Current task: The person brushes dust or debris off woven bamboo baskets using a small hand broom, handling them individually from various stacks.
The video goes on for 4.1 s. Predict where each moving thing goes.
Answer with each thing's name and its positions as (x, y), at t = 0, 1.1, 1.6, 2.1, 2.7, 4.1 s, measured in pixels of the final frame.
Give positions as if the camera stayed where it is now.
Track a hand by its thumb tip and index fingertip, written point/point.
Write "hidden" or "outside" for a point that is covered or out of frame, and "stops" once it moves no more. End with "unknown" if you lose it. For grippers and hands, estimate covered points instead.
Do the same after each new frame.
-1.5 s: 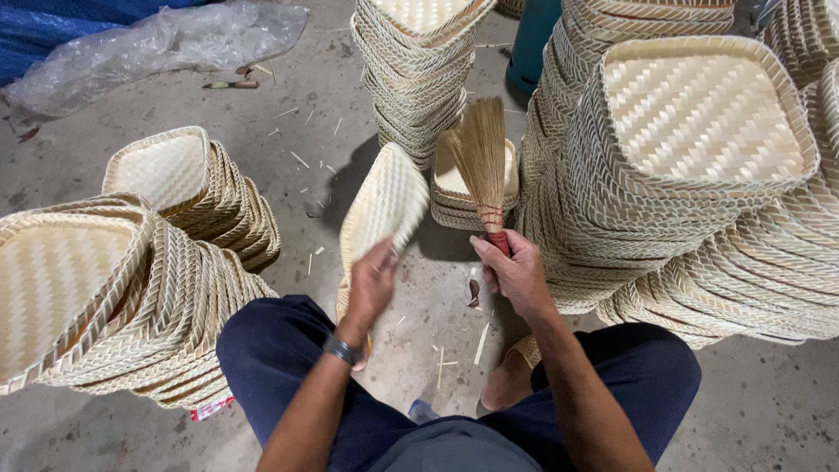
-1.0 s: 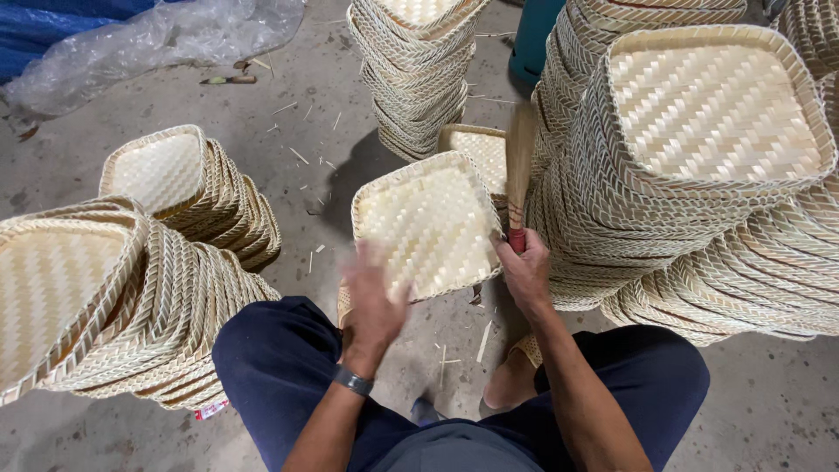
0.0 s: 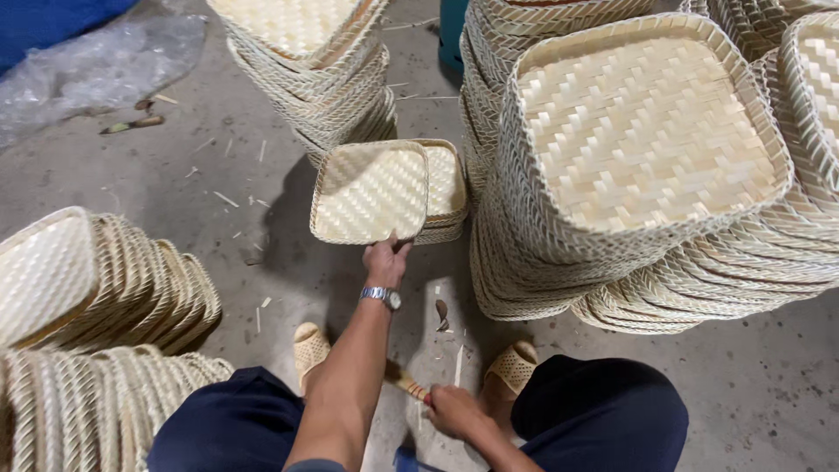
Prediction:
small straw hand broom with red handle: (404, 382) (356, 370) (400, 394) (397, 384) (394, 382) (414, 379)
square woven bamboo basket: (371, 191) (421, 175) (412, 178) (419, 186) stops
left hand: (393, 234)/(387, 230) (435, 209)/(443, 232) (376, 214)/(363, 219) (376, 213)/(350, 215) (9, 358)/outside outside

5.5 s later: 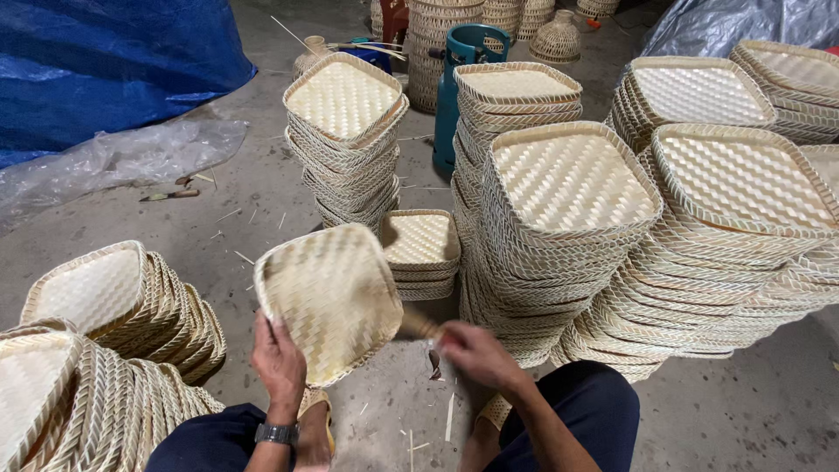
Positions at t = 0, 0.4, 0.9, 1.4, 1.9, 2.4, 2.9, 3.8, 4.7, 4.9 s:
small straw hand broom with red handle: (422, 325) (478, 276) (469, 261) (429, 257) (341, 332) (347, 385) (442, 254) (394, 287) (456, 245) (430, 255)
square woven bamboo basket: (329, 302) (362, 321) (393, 362) (380, 345) (357, 307) (311, 286) (356, 315) (336, 317) (380, 349) (377, 378)
left hand: (282, 326)/(271, 309) (308, 357)/(306, 340) (303, 351)/(280, 327) (316, 338)/(319, 328) (296, 325)/(293, 311) (258, 316)/(250, 306) (287, 340)/(293, 332) (303, 339)/(302, 323) (259, 328)/(257, 305) (297, 319)/(311, 317)
right hand: (430, 364)/(425, 363) (450, 320)/(455, 321) (455, 312)/(471, 313) (456, 311)/(466, 284) (393, 359)/(395, 344) (402, 412)/(407, 403) (427, 314)/(438, 310) (414, 333)/(408, 315) (449, 307)/(447, 294) (439, 324)/(433, 306)

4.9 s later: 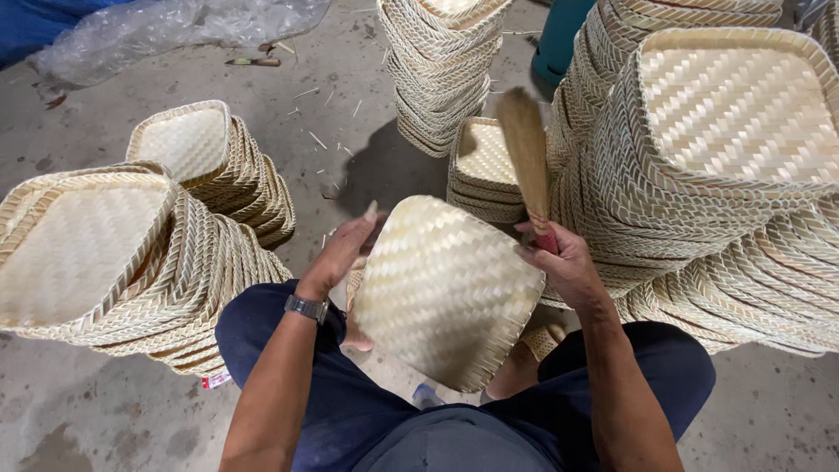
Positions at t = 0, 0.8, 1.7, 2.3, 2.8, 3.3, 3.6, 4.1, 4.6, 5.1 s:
small straw hand broom with red handle: (530, 170) (443, 249) (483, 213) (524, 166) (521, 176) (443, 225) (429, 273) (454, 334) (452, 339) (453, 342)
square woven bamboo basket: (446, 291) (369, 201) (397, 226) (420, 212) (434, 239) (397, 207) (361, 193) (447, 157) (492, 132) (499, 143)
left hand: (372, 214)/(383, 216) (300, 199)/(313, 202) (344, 212)/(346, 197) (433, 298)/(443, 279) (352, 241)/(370, 242) (333, 219)/(343, 211) (316, 219)/(320, 213) (414, 195)/(414, 190) (468, 173)/(469, 181) (483, 178)/(484, 194)
right hand: (522, 251)/(519, 230) (493, 282)/(475, 257) (512, 254)/(499, 239) (491, 229)/(498, 237) (503, 241)/(513, 248) (487, 268)/(472, 259) (480, 314)/(472, 292) (479, 360)/(482, 354) (477, 369)/(469, 356) (476, 366)/(469, 358)

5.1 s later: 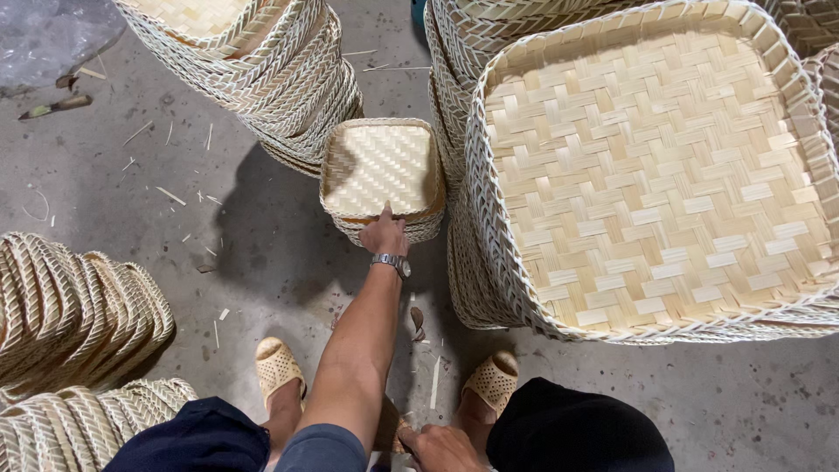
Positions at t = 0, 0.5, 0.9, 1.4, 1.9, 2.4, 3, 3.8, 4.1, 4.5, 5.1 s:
small straw hand broom with red handle: (388, 425) (388, 422) (380, 418) (375, 407) (397, 401) (404, 407) (326, 338) (400, 252) (432, 227) (361, 243) (337, 379)
square woven bamboo basket: outside outside outside outside outside outside outside (203, 309) (277, 307) (321, 375) (202, 336)
left hand: (383, 200)/(390, 217) (392, 203)/(395, 218) (339, 199)/(308, 202) (343, 211)/(315, 205) outside outside outside outside/(62, 465) (221, 458)/(172, 451) (146, 430)/(186, 388) (40, 429)/(90, 410)
right hand: (418, 449)/(411, 438) (416, 450)/(409, 437) (411, 453)/(409, 436) (416, 435)/(407, 422) (436, 425)/(429, 407) (435, 418)/(430, 394) (374, 400)/(371, 359) (370, 344)/(377, 327) (369, 325)/(400, 312) (370, 357)/(393, 330) (399, 413)/(390, 393)

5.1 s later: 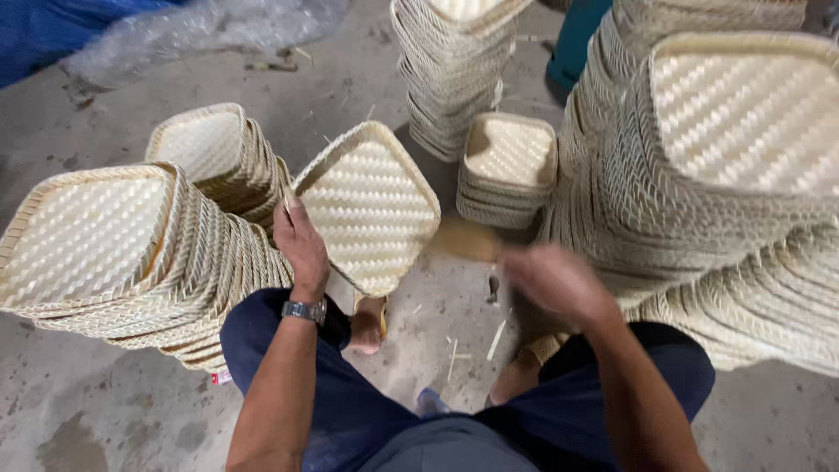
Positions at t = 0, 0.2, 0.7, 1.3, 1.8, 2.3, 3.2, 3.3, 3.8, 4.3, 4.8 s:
small straw hand broom with red handle: (467, 241) (444, 184) (533, 157) (515, 166) (498, 238) (549, 180) (432, 230) (438, 290) (452, 255) (495, 304) (456, 328)
square woven bamboo basket: (364, 210) (389, 206) (398, 215) (431, 242) (399, 222) (433, 234) (437, 215) (411, 205) (383, 189) (393, 192) (466, 159)
left hand: (292, 201)/(307, 212) (318, 197)/(327, 198) (310, 231)/(317, 221) (426, 316)/(433, 290) (350, 252)/(352, 236) (359, 274)/(366, 261) (373, 224)/(384, 221) (354, 218)/(366, 216) (326, 219)/(333, 216) (354, 215)/(360, 207) (457, 192)/(462, 186)
right hand: (506, 273)/(498, 267) (486, 231)/(473, 216) (511, 218)/(525, 227) (507, 221)/(510, 227) (520, 276)/(526, 283) (525, 236)/(533, 239) (478, 288)/(489, 272) (491, 314)/(502, 302) (479, 299)/(482, 313) (496, 320)/(502, 314) (483, 356)/(490, 352)

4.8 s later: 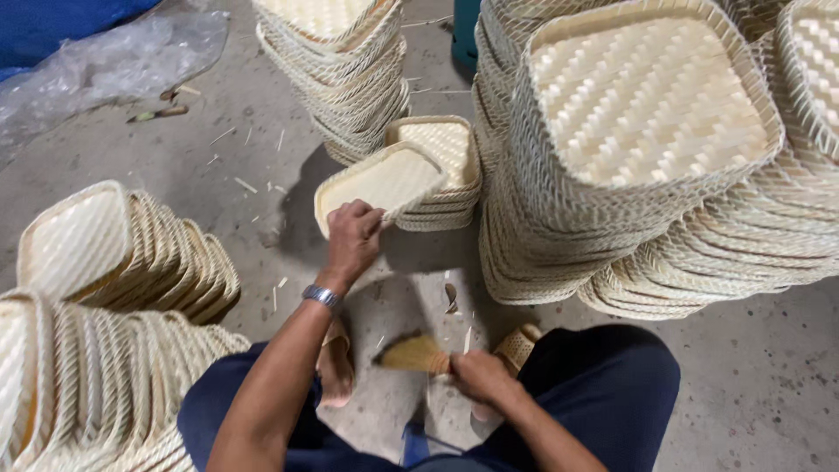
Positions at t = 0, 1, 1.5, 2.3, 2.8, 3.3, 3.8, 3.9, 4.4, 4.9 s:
small straw hand broom with red handle: (418, 355) (414, 368) (410, 354) (419, 375) (431, 354) (146, 246) (424, 140) (442, 145) (446, 161) (359, 313)
square woven bamboo basket: (380, 187) (436, 149) stops
square woven bamboo basket: (10, 367) hidden hidden outside outside (208, 218) (295, 218) (316, 223) (373, 282) (342, 223)
left hand: (381, 223)/(384, 216) (430, 195)/(435, 188) (405, 217)/(411, 203) outside outside (69, 266)/(25, 228) (223, 281)/(185, 257) (239, 294)/(210, 268) (242, 287)/(228, 251) (266, 263)/(263, 251)
right hand: (452, 378)/(458, 371) (445, 386)/(456, 388) (442, 381)/(448, 373) (443, 360)/(443, 379) (454, 379)/(460, 363) (295, 285)/(259, 248) (414, 229)/(426, 218) (432, 220)/(451, 216) (443, 248)/(460, 238) (434, 314)/(402, 301)

